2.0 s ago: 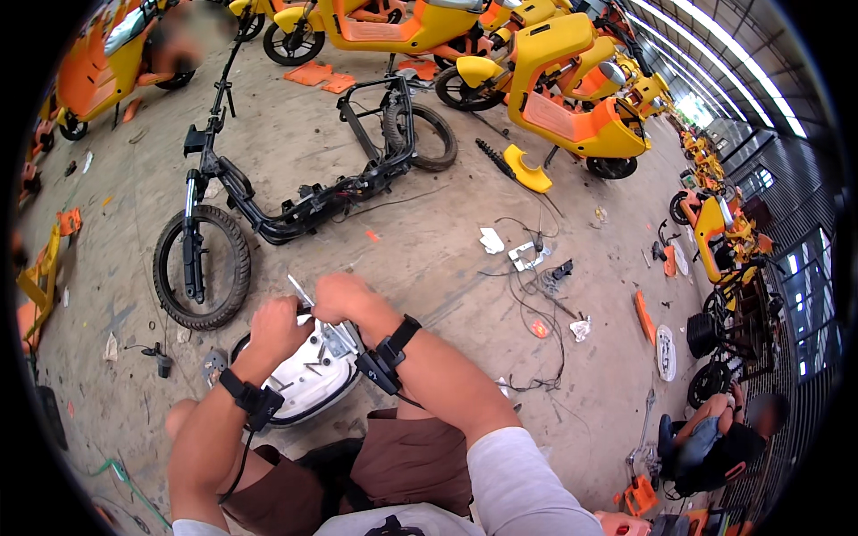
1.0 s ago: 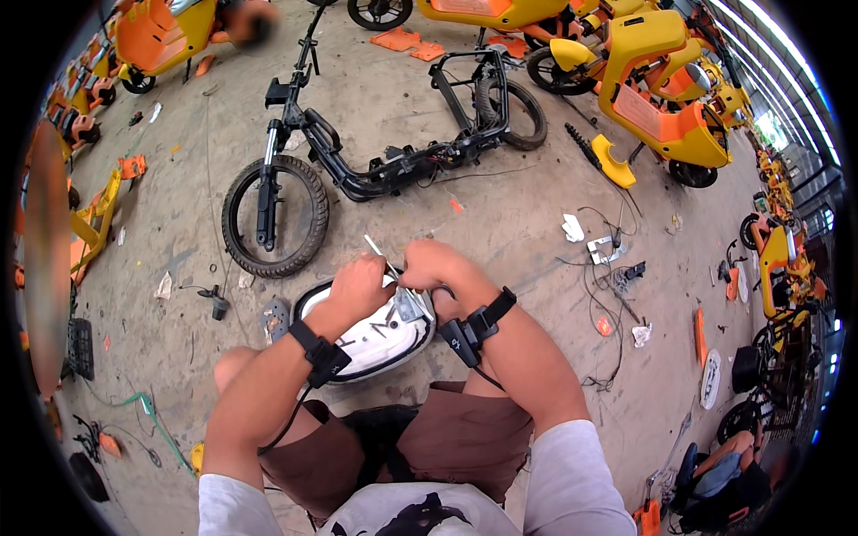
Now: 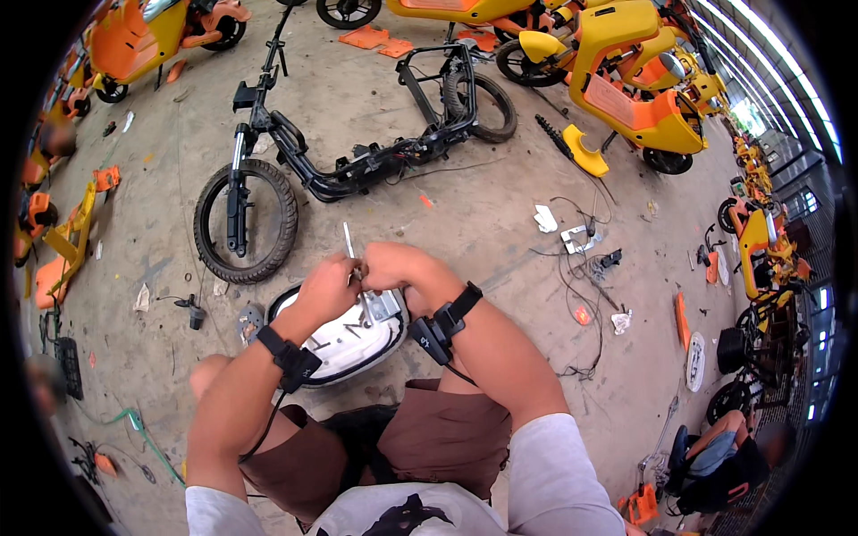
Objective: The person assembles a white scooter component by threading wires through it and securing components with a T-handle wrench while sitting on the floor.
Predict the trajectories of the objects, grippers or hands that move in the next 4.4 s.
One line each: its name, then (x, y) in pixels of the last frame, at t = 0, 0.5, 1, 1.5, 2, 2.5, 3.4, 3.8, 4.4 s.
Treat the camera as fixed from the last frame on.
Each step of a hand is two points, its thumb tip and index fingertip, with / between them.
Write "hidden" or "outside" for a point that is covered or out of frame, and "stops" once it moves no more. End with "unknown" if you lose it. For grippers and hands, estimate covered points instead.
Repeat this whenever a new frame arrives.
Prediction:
left hand: (355, 282)/(360, 267) (339, 277)/(355, 266) (363, 282)/(364, 247) (346, 287)/(366, 259) (333, 276)/(345, 265) (334, 277)/(341, 275) (342, 272)/(346, 250) (342, 272)/(330, 235) (376, 298)/(329, 240)
right hand: (378, 288)/(377, 285) (369, 265)/(374, 256) (375, 280)/(376, 284) (374, 273)/(381, 257) (366, 275)/(384, 255) (360, 289)/(374, 271) (363, 279)/(372, 280) (356, 274)/(375, 284) (355, 269)/(375, 284)

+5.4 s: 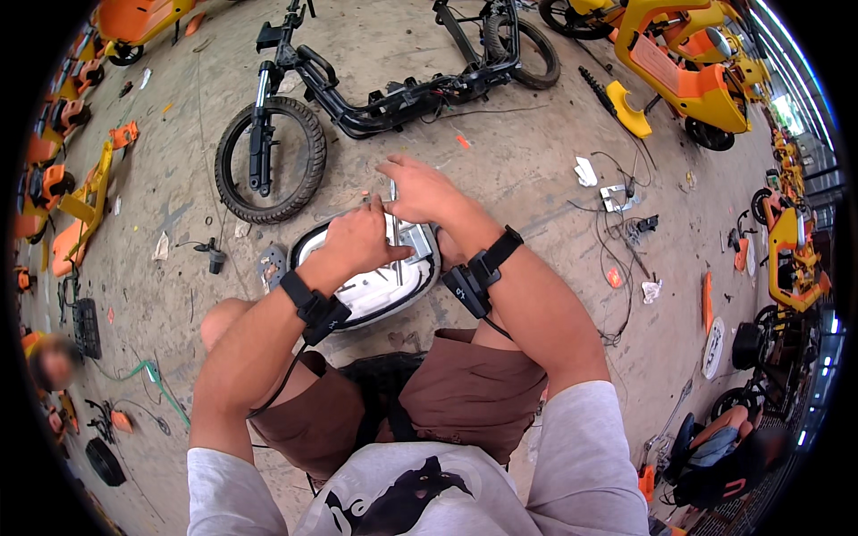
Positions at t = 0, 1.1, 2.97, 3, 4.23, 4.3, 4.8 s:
metal T-handle wrench: (394, 228) (392, 220) (387, 209) (387, 209) (381, 221) (383, 216) (374, 210)
left hand: (408, 254)/(375, 208) (385, 234)/(371, 229) (378, 216)/(369, 212) (378, 216)/(370, 212) (382, 210)/(380, 196) (386, 217)/(384, 197) (403, 254)/(400, 212)
right hand: (390, 200)/(381, 167) (410, 210)/(401, 207) (403, 220)/(416, 210) (403, 220)/(417, 210) (390, 237)/(398, 235) (395, 227)/(403, 224) (373, 191)/(368, 176)

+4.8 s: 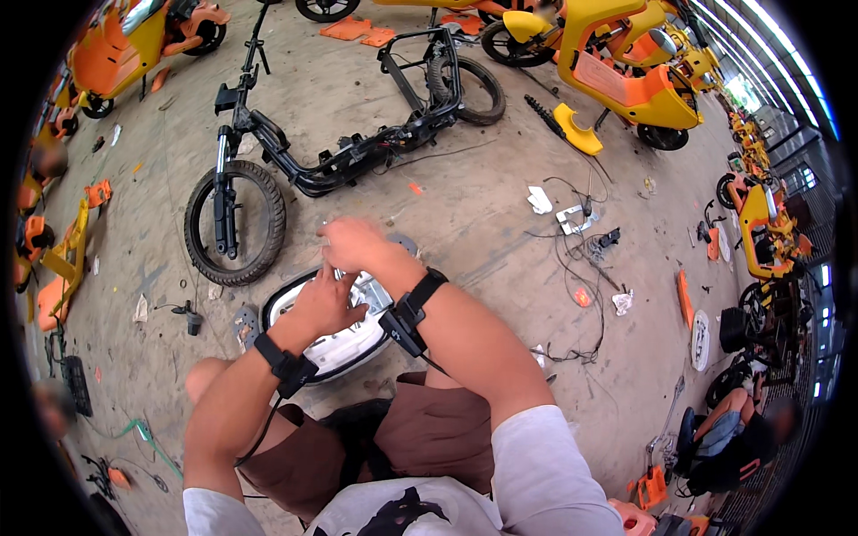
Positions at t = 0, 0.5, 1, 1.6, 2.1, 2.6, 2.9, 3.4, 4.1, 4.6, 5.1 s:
left hand: (363, 308)/(356, 268) (359, 321)/(356, 278) (350, 320)/(358, 283) (317, 301)/(348, 285) (321, 295)/(316, 286) (315, 279)/(317, 270) (311, 264)/(315, 263) (323, 285)/(322, 279) (359, 298)/(362, 286) (338, 292)/(338, 277) (324, 282)/(326, 259)
right hand: (330, 251)/(324, 236) (332, 247)/(327, 234) (333, 247)/(334, 232) (346, 254)/(360, 252) (343, 255)/(358, 256) (345, 251)/(364, 262) (346, 248)/(364, 266) (345, 287)/(355, 284) (356, 276)/(364, 270) (360, 270)/(363, 263) (355, 274)/(355, 265)

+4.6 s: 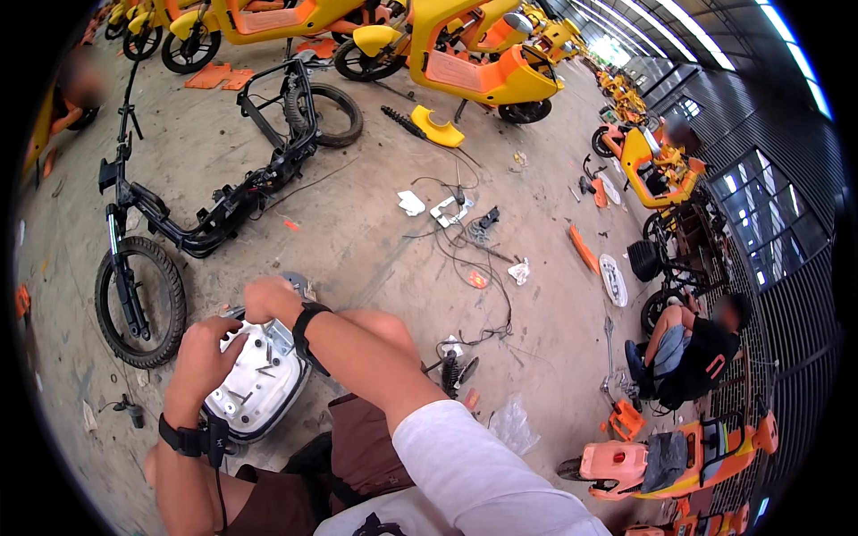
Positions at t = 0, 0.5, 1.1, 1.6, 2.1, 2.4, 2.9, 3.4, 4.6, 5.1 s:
metal T-handle wrench: (239, 315) (232, 320) (224, 316) (222, 315) (219, 315) (224, 315) (231, 317) (268, 293) (249, 296) (240, 299)
left hand: (241, 341)/(237, 328) (228, 336)/(223, 314) (217, 340)/(208, 318) (213, 337)/(203, 321) (208, 337)/(202, 319) (210, 339)/(206, 321) (219, 339)/(211, 320) (220, 330)/(212, 311) (223, 337)/(216, 313) (219, 339)/(212, 316)
right hand: (257, 315)/(259, 309) (255, 321)/(252, 313) (249, 317)/(246, 309) (247, 317)/(246, 309) (246, 317)/(244, 308) (248, 314)/(246, 308) (253, 315)/(257, 308) (264, 297)/(272, 302) (238, 281)/(249, 296) (232, 302)/(241, 298)

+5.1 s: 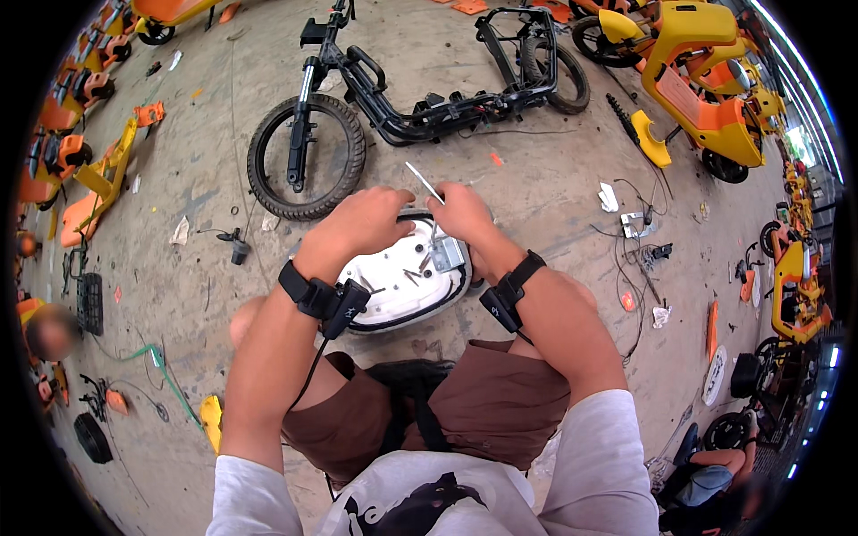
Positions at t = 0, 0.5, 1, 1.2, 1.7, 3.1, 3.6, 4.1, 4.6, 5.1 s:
metal T-handle wrench: (437, 201) (439, 203) (439, 217) (440, 218) (435, 221) (452, 252) (445, 246) (441, 230) (433, 228) (451, 259)
white scooter seat base with black rim: (399, 272) (401, 272) (407, 272) (406, 273) (407, 272) (417, 275) stops
left hand: (407, 227)/(408, 202) (406, 228)/(406, 203) (410, 231)/(411, 207) (408, 231)/(410, 206) (410, 232)/(409, 206) (458, 282)/(429, 270) (407, 239)/(407, 234) (421, 233)/(398, 227) (439, 260)/(441, 224) (437, 269)/(451, 255)
right hand: (429, 199)/(437, 201) (442, 211)/(446, 209) (451, 226)/(451, 223) (454, 227)/(452, 224) (456, 233)/(453, 228) (454, 216)/(454, 222) (467, 240)/(464, 241) (461, 240)/(466, 253) (437, 244)/(436, 248) (464, 242)/(470, 227)

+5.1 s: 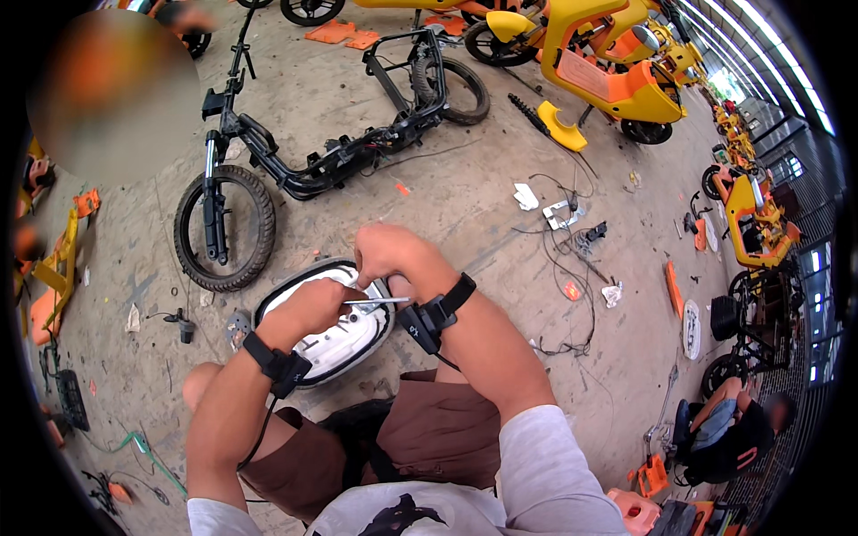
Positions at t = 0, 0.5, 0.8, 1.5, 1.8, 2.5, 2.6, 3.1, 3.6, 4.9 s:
metal T-handle wrench: (359, 303) (354, 292) (346, 293) (345, 288) (361, 283) (348, 283) (350, 284) (355, 289) (353, 281) (349, 275)
left hand: (348, 315)/(360, 298) (338, 292)/(335, 276) (340, 299)/(339, 291) (353, 289)/(348, 285) (347, 300)/(359, 294) (335, 289)/(344, 281) (334, 291)/(342, 281) (336, 294)/(338, 279) (340, 283)/(330, 258) (367, 313)/(345, 259)
right hand: (366, 284)/(370, 268) (370, 297)/(374, 281) (364, 305)/(370, 297) (362, 245)/(366, 246) (357, 252)/(360, 242) (389, 279)/(381, 271) (394, 281)/(388, 271) (361, 293)/(360, 271) (357, 289)/(364, 277) (348, 290)/(360, 284)

